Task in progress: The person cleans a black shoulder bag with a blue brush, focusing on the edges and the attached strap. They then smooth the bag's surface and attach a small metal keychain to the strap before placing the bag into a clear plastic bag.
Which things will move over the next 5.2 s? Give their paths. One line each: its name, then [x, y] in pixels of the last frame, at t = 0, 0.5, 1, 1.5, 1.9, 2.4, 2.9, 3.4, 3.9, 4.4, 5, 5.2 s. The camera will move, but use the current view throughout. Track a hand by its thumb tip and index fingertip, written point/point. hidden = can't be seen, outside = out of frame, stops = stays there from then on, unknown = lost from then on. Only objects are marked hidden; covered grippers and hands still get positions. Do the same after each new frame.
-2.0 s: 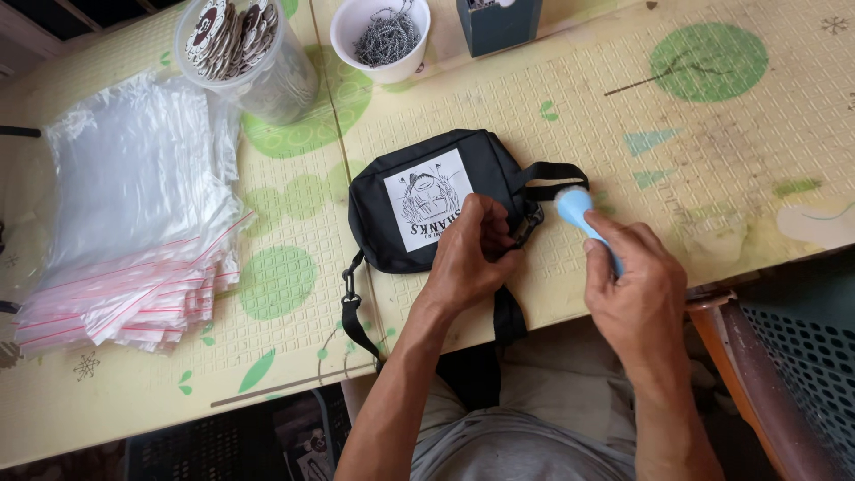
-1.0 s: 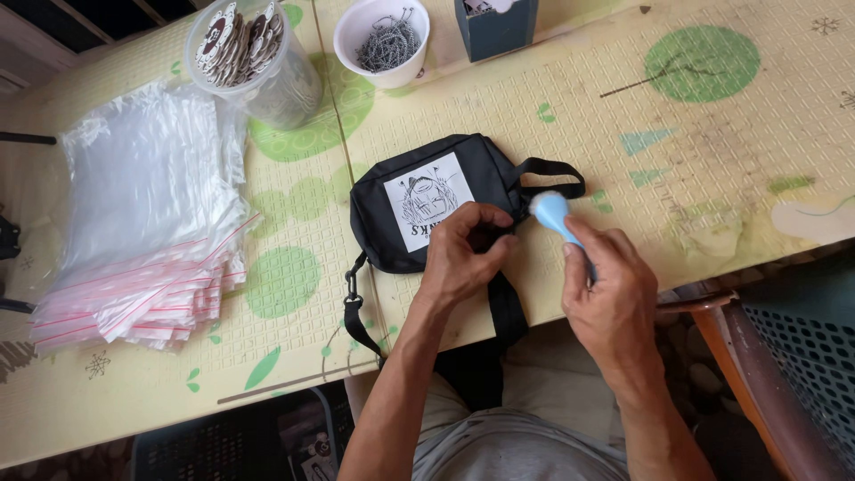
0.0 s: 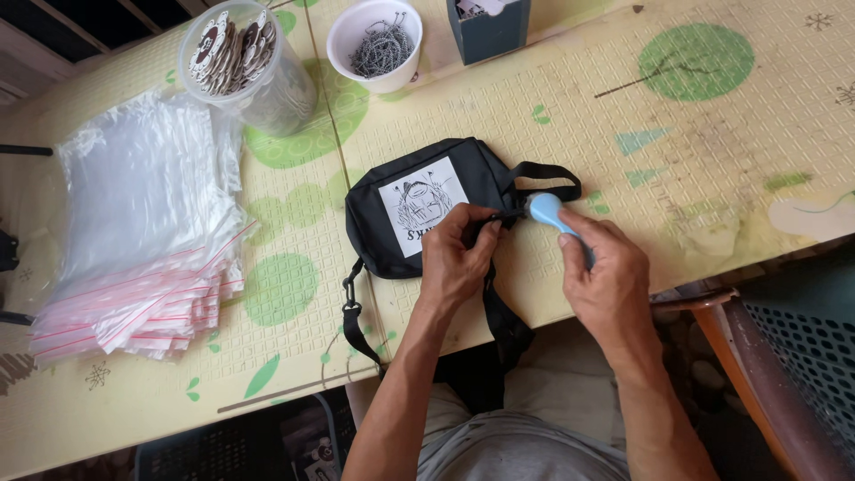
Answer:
blue brush: [560, 224] [520, 239] [541, 255] [560, 274] [553, 330] [463, 262] [507, 253] [451, 248] [496, 163] [460, 161] [601, 118] [604, 118]
left hand: [493, 225]/[496, 215] [481, 218]/[493, 207] [482, 216]/[498, 211] [469, 204]/[491, 203] [482, 245]/[480, 214] [420, 280]/[386, 231] [408, 278]/[358, 215] [403, 278]/[346, 216] [400, 275]/[364, 230] [401, 276]/[369, 235] [401, 277]/[375, 237] [400, 270]/[381, 238]
right hand: [567, 233]/[558, 209] [532, 254]/[516, 234] [545, 265]/[531, 243] [572, 282]/[550, 260] [562, 342]/[539, 321] [461, 276]/[450, 250] [513, 265]/[501, 240] [463, 250]/[443, 243] [498, 177]/[496, 147] [467, 172]/[465, 164] [603, 135]/[604, 109] [605, 137]/[607, 111]

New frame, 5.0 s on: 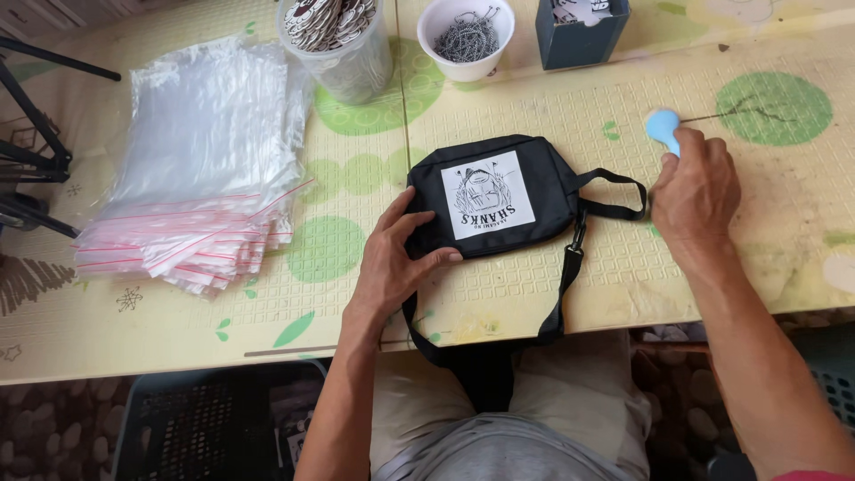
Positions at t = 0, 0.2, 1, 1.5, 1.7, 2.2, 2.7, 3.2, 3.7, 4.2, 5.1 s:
blue brush: [673, 143] [676, 144] [660, 142] [570, 228] [496, 294] [502, 219] [462, 282] [460, 286] [476, 282] [573, 230] [683, 191]
left hand: [457, 257]/[434, 215] [455, 251]/[439, 218] [450, 208]/[426, 224] [443, 193]/[430, 207] [440, 189]/[431, 204] [436, 205]/[431, 209] [430, 198]/[432, 208] [429, 198]/[432, 210] [430, 197]/[431, 210] [433, 204]/[445, 187] [441, 205]/[439, 215]
right hand: [671, 160]/[679, 134] [673, 162]/[682, 137] [668, 153]/[667, 135] [575, 242]/[574, 224] [504, 297]/[482, 282] [499, 227]/[503, 208] [481, 269]/[477, 290] [486, 286]/[469, 296] [490, 282]/[463, 275] [584, 249]/[572, 217] [552, 251]/[544, 220]

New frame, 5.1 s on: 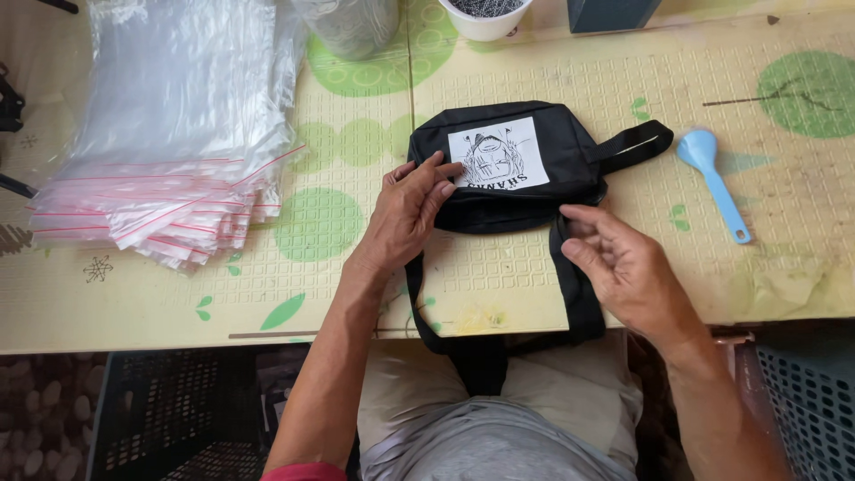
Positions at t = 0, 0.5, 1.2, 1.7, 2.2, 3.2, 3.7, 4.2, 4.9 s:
left hand: [453, 186]/[449, 197] [457, 192]/[449, 204] [533, 210]/[496, 181] [533, 202]/[501, 173] [550, 208]/[505, 175] [521, 193]/[502, 163] [508, 193]/[514, 176] [502, 211]/[513, 181] [514, 209]/[519, 180]
right hand: [572, 244]/[566, 209] [547, 194]/[567, 171] [556, 168]/[569, 157] [540, 206]/[566, 151] [571, 185]/[564, 154] [557, 192]/[566, 155] [572, 171]/[579, 156] [557, 177]/[585, 156] [581, 184]/[578, 153]

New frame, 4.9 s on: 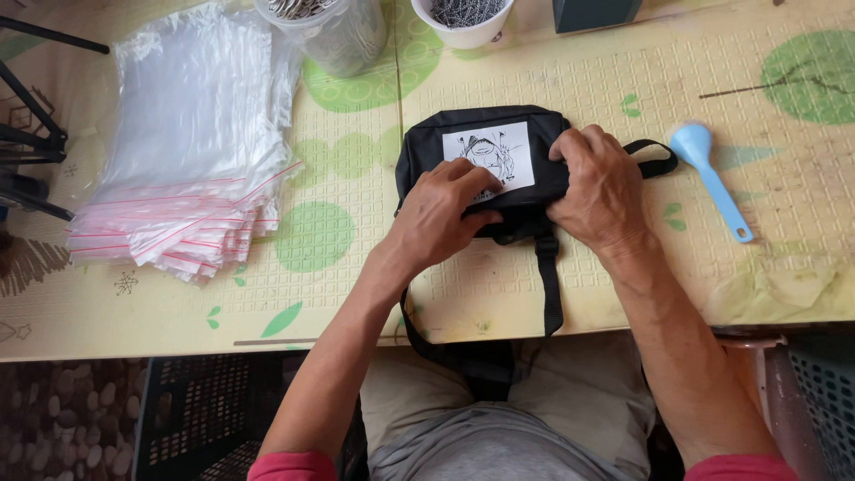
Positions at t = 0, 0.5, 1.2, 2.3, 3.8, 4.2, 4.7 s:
left hand: [493, 216]/[495, 188] [487, 195]/[487, 179] [482, 216]/[490, 187] [492, 198]/[486, 183] [519, 207]/[490, 186] [501, 202]/[495, 176] [528, 208]/[494, 179]
right hand: [566, 188]/[559, 157] [506, 229]/[545, 151] [495, 219]/[545, 153] [552, 195]/[550, 150] [565, 180]/[562, 143] [526, 214]/[559, 148] [572, 197]/[562, 148]

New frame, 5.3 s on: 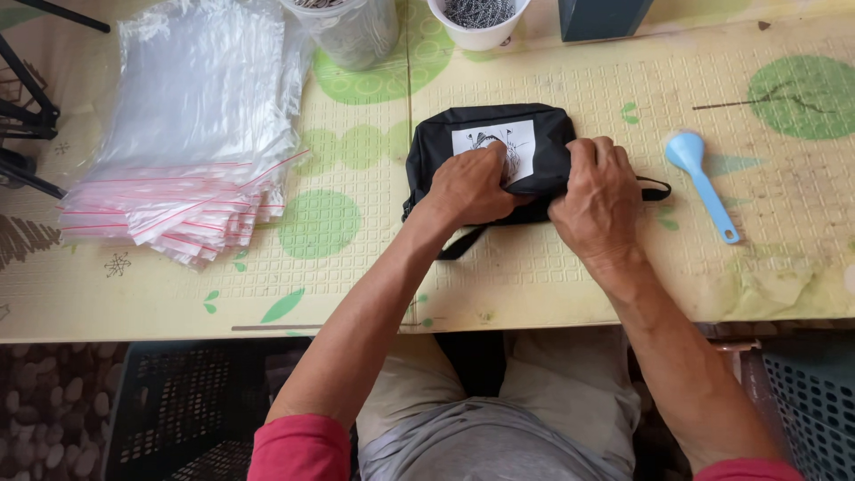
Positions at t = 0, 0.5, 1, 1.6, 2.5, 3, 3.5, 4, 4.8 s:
black shoulder bag with white patch: [493, 164] [494, 166] [495, 165] [494, 167] [489, 167] [489, 170] [489, 173] [481, 178] [476, 174]
left hand: [527, 196]/[497, 175] [516, 190]/[496, 169] [519, 199]/[505, 172] [512, 228]/[494, 221] [520, 237]/[537, 233] [533, 246]/[531, 231] [497, 198]/[513, 198] [480, 149]/[499, 196] [443, 94]/[489, 170]
right hand: [577, 184]/[572, 148] [537, 201]/[571, 144] [579, 188]/[572, 147] [571, 197]/[561, 143] [555, 203]/[561, 145] [564, 204]/[560, 151] [575, 206]/[569, 149] [495, 228]/[491, 220] [419, 225]/[418, 218]

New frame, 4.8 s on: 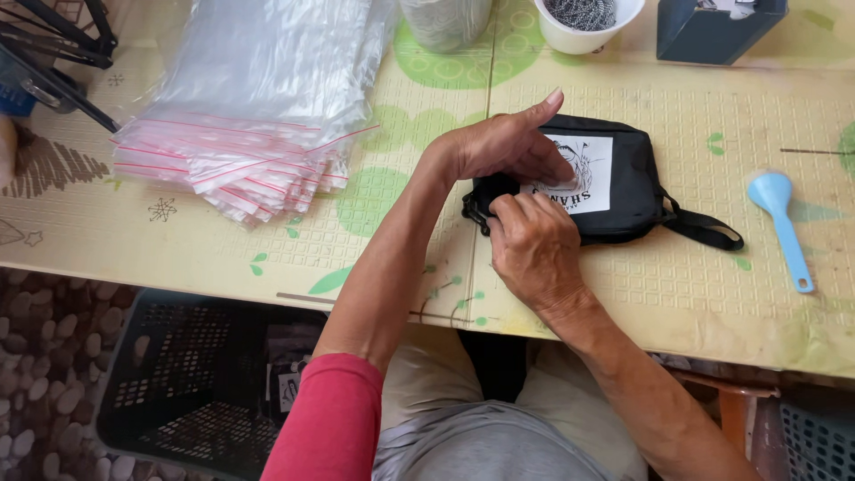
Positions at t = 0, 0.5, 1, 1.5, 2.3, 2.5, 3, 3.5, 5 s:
left hand: [564, 90]/[578, 176] [528, 70]/[564, 161] [525, 71]/[563, 159] [530, 78]/[562, 160] [535, 80]/[565, 158] [533, 80]/[564, 158] [534, 80]/[563, 158] [536, 80]/[565, 158] [562, 233]/[566, 186]
right hand: [492, 219]/[494, 212] [474, 200]/[473, 204] [472, 192]/[476, 209] [477, 203]/[474, 200] [481, 198]/[483, 206] [478, 200]/[479, 211] [479, 205]/[470, 197] [478, 199]/[471, 208] [596, 218]/[640, 176]

